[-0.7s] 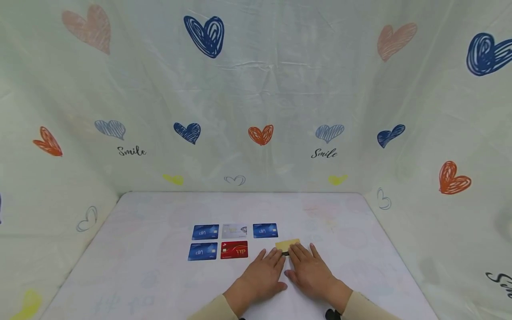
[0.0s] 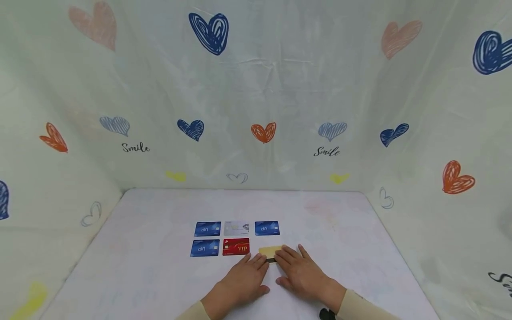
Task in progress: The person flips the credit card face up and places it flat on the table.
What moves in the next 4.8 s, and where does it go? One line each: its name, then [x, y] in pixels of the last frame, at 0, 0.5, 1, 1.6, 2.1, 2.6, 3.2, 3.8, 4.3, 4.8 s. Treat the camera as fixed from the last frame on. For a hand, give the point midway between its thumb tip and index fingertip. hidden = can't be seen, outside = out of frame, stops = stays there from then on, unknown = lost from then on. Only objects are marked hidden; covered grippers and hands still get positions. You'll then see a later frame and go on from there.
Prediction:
left hand: [268, 282] [266, 268] [262, 263] [264, 263] [263, 263] [262, 261] [266, 251] [271, 251] [271, 251] [263, 253]
right hand: [273, 272] [278, 262] [277, 258] [277, 260] [277, 259] [277, 259] [274, 253] [270, 253] [270, 251] [274, 251]

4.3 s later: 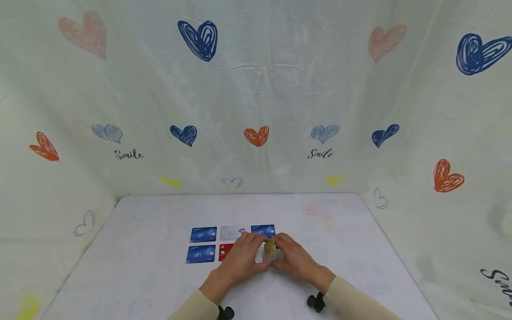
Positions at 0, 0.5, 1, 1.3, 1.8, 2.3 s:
left hand: [267, 254] [259, 257] [261, 258] [258, 257] [257, 255] [259, 264]

